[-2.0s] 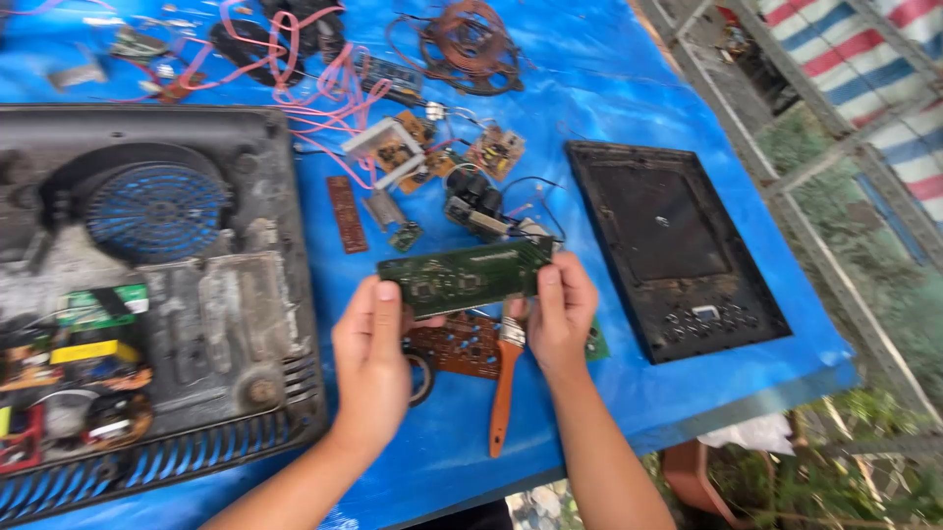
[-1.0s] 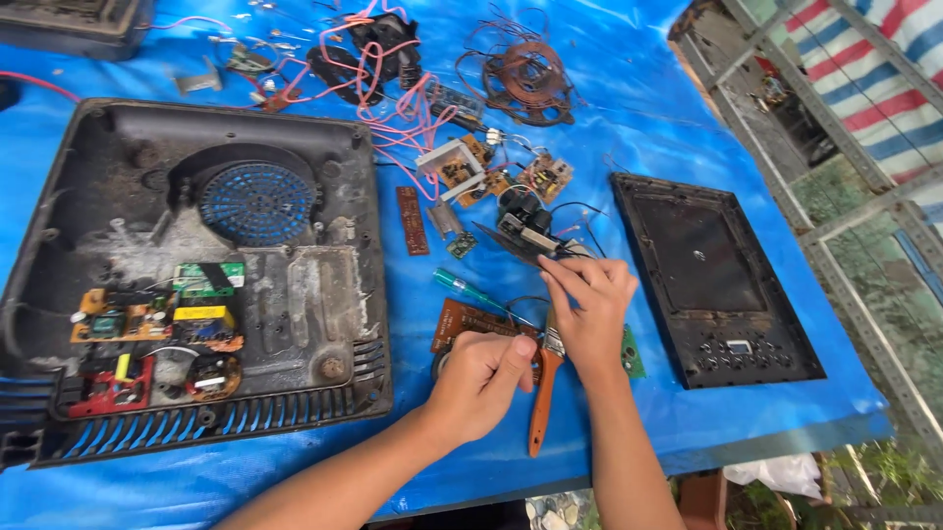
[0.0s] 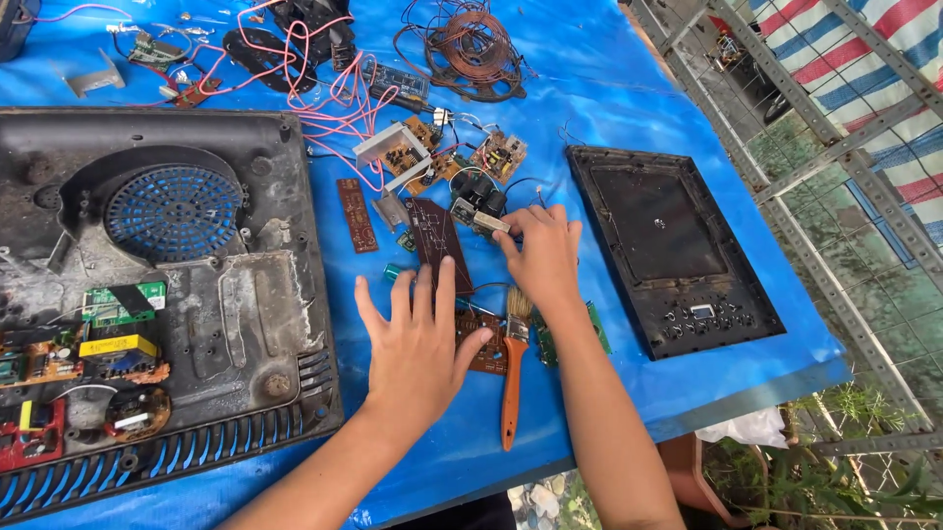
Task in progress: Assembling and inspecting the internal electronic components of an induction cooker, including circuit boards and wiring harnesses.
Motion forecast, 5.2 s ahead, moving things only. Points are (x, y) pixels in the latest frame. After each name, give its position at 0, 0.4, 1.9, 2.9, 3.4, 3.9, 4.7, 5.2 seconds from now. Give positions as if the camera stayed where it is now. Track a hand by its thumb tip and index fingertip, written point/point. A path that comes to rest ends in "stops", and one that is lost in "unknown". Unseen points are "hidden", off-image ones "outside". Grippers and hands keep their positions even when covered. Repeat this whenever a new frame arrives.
green circuit board with black transformer: (479, 200) (507, 185) (456, 241) (522, 210) (521, 202) (527, 200) (572, 187) (537, 197)
tan circuit board with aluminium heatsinks: (404, 155) (404, 155) (385, 184) (377, 183) (388, 193) (402, 202) (399, 167) (407, 155)
thin white wire: hidden hidden (468, 205) (536, 224) (537, 228) (553, 225) (578, 194) (568, 223)
left hand: (487, 325)/(447, 264) (505, 339)/(464, 293) (449, 291)/(422, 266) (478, 200)/(472, 188) (491, 207)/(477, 215) (503, 208)/(490, 218) (433, 71)/(426, 95) (499, 208)/(513, 205)
right hand: (500, 235)/(503, 228) (529, 218)/(531, 214) (467, 289)/(488, 235) (514, 245)/(544, 194) (511, 239)/(540, 180) (528, 222)/(560, 183) (554, 223)/(610, 174) (517, 234)/(565, 175)

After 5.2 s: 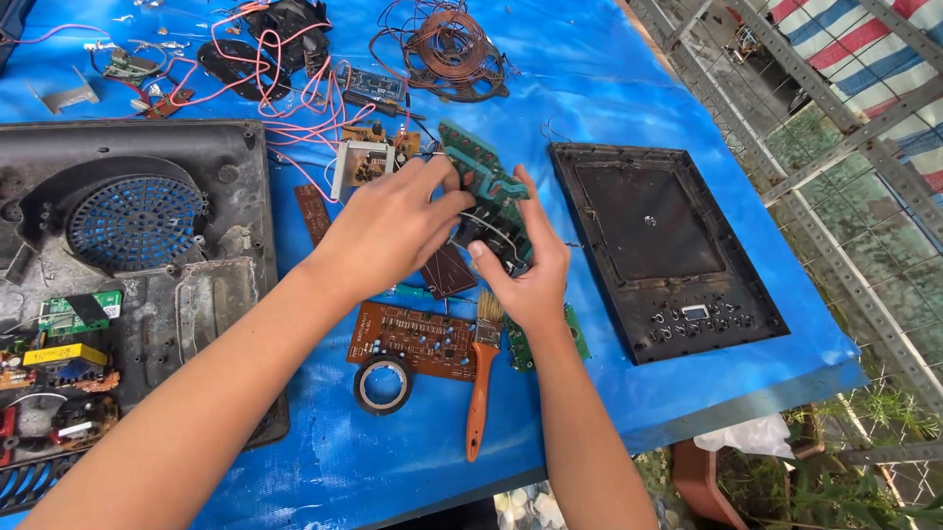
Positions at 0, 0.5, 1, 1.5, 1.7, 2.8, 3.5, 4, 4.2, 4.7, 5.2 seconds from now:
green circuit board with black transformer: (489, 199) (495, 194) (457, 218) (364, 291) (353, 304) (359, 313) (410, 273) (405, 276) (400, 279) (388, 294) (411, 289)
thin white wire: (486, 224) (358, 112) (328, 238) stops
small silver metal heatsink: hidden hidden hidden hidden hidden hidden (386, 326) (364, 324) (348, 314) (348, 304) (354, 286)
left hand: (445, 212)/(461, 208) (364, 150)/(357, 138) (349, 210)/(353, 194) (308, 259)/(301, 247) (312, 291)/(280, 273) (251, 290)/(284, 272) (396, 360)/(358, 318) (372, 334)/(350, 323) (358, 327)/(335, 304) (361, 332)/(316, 274) (348, 299)/(304, 251)
right hand: (468, 238)/(513, 174) (496, 241)/(534, 192) (465, 275)/(506, 215) (398, 348)/(419, 266) (369, 363)/(374, 286) (388, 368)/(395, 290) (446, 314)/(453, 253) (433, 323)/(454, 244) (414, 332)/(453, 246) (386, 342)/(413, 277) (394, 340)/(433, 284)

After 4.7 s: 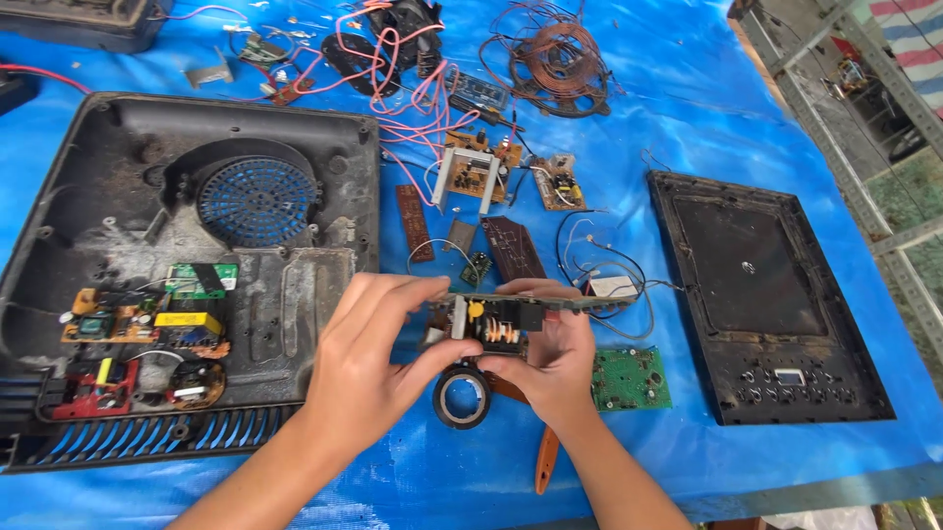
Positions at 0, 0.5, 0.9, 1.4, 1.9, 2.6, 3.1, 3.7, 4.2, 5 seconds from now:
green circuit board with black transformer: (504, 315) (513, 308) (508, 313) (514, 311) (521, 310) (528, 299) (531, 303) (537, 295) (526, 317) (525, 313)
small silver metal heatsink: (458, 317) (457, 295) (449, 298) (447, 296) (445, 299) (456, 290) (454, 289) (483, 272) (458, 311) (454, 316)
left hand: (476, 350)/(441, 286) (463, 313)/(429, 259) (455, 314)/(443, 293) (449, 316)/(446, 292) (440, 306)/(451, 298) (440, 296)/(440, 281) (436, 300)/(440, 304) (492, 350)/(487, 291) (475, 352)/(448, 262) (442, 329)/(457, 277)
right hand: (491, 362)/(526, 299) (490, 358)/(536, 306) (487, 360)/(534, 319) (494, 357)/(536, 296) (508, 354)/(537, 292) (512, 337)/(548, 282) (507, 344)/(544, 312) (506, 328)/(555, 344) (507, 365)/(539, 319) (531, 344)/(553, 271)

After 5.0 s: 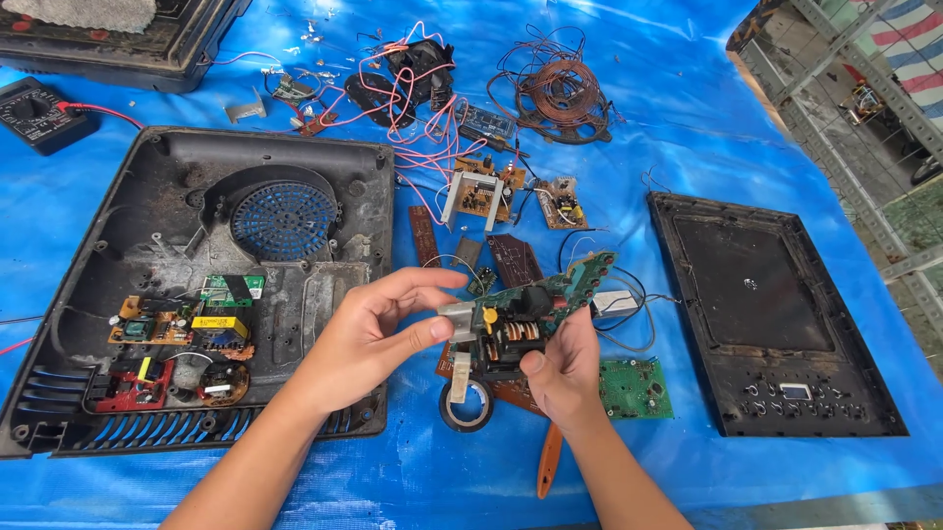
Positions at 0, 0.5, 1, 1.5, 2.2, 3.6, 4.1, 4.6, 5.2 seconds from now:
green circuit board with black transformer: (523, 317) (546, 312) (552, 305) (519, 340) (525, 337) (584, 354) (546, 319) (538, 317) (535, 323)
small silver metal heatsink: (458, 319) (484, 292) (484, 296) (465, 360) (495, 360) (513, 375) (502, 341) (493, 342) (489, 351)
left hand: (445, 327)/(459, 281) (492, 362)/(482, 324) (485, 352)/(484, 309) (453, 379)/(481, 332) (523, 393)/(494, 329) (513, 385)/(516, 354) (499, 364)/(501, 340) (506, 375)/(470, 346) (508, 385)/(461, 359)
right hand: (531, 348)/(552, 281) (543, 349)/(574, 291) (551, 336)/(583, 341) (538, 382)/(525, 312) (557, 363)/(521, 323) (571, 424)/(590, 331) (565, 341)/(545, 300) (521, 339)/(546, 295) (510, 351)/(532, 302)

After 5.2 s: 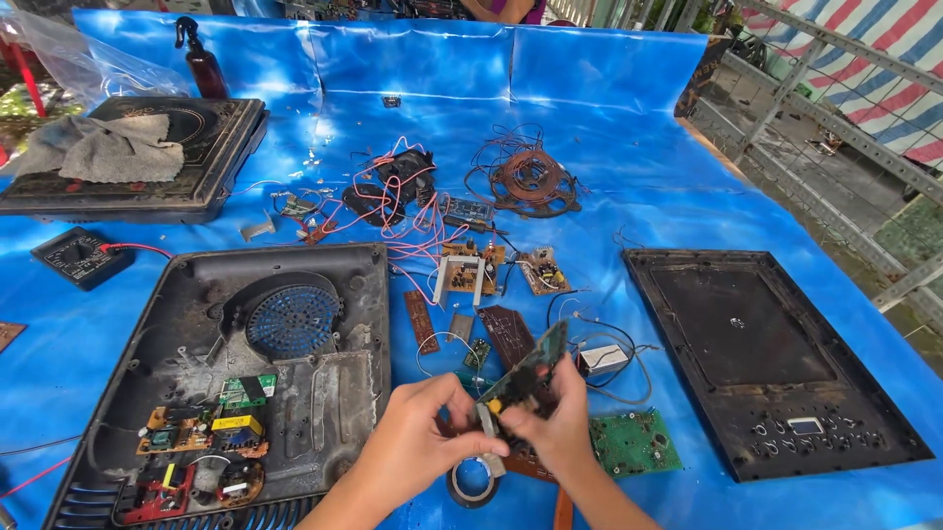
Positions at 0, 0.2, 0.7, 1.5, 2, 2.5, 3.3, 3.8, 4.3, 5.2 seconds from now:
left hand: (506, 450)/(459, 429) (499, 434)/(480, 422) (501, 461)/(488, 437) (497, 446)/(493, 435) (490, 428)/(490, 418) (497, 431)/(499, 422) (495, 439)/(481, 434) (509, 467)/(463, 440) (496, 447)/(461, 433) (486, 421)/(485, 429)
right hand: (502, 415)/(521, 366) (530, 384)/(535, 365) (539, 385)/(530, 367) (543, 379)/(539, 370) (539, 373)/(542, 363) (546, 374)/(540, 362) (537, 381)/(537, 370) (525, 397)/(532, 371) (512, 385)/(523, 371) (532, 369)/(533, 359)

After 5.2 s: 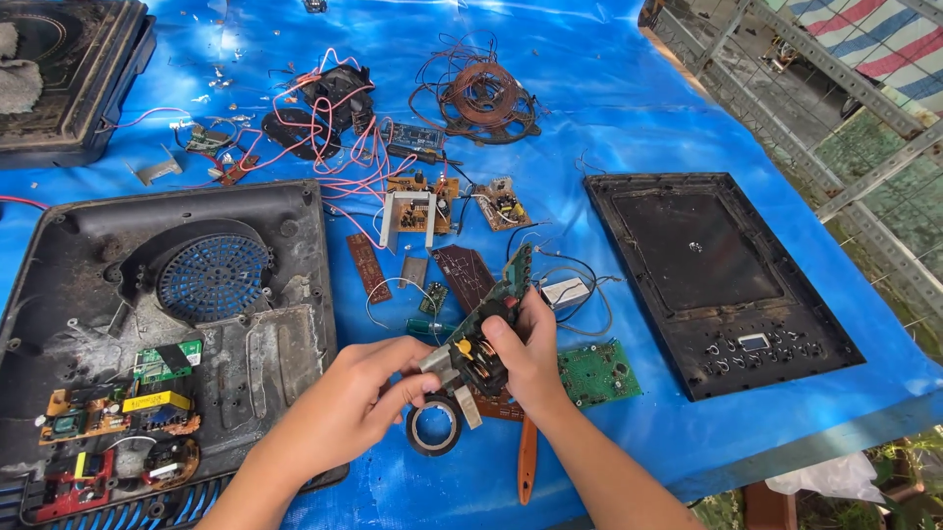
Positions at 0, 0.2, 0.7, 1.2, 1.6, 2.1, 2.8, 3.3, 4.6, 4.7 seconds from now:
green circuit board with black transformer: (486, 327) (487, 324) (478, 332) (472, 334) (479, 328) (502, 310) stops
small silver metal heatsink: (436, 365) (437, 365) (437, 374) (435, 376) (426, 367) (418, 347) (408, 333) (358, 193) hidden hidden
left hand: (436, 379)/(436, 386) (433, 378)/(436, 385) (456, 406)/(410, 391) (448, 396)/(401, 392) (446, 389)/(407, 380) (408, 346)/(410, 333) (400, 338)/(406, 323) (350, 196)/(347, 191) (455, 345)/(433, 351) (456, 345)/(433, 352)
right hand: (486, 316)/(487, 304) (485, 318)/(486, 301) (465, 339)/(475, 313) (456, 344)/(472, 322) (464, 337)/(478, 296) (486, 311)/(503, 297) (485, 311)/(507, 300) (488, 316)/(522, 266) (491, 315)/(514, 317) (490, 316)/(513, 316)

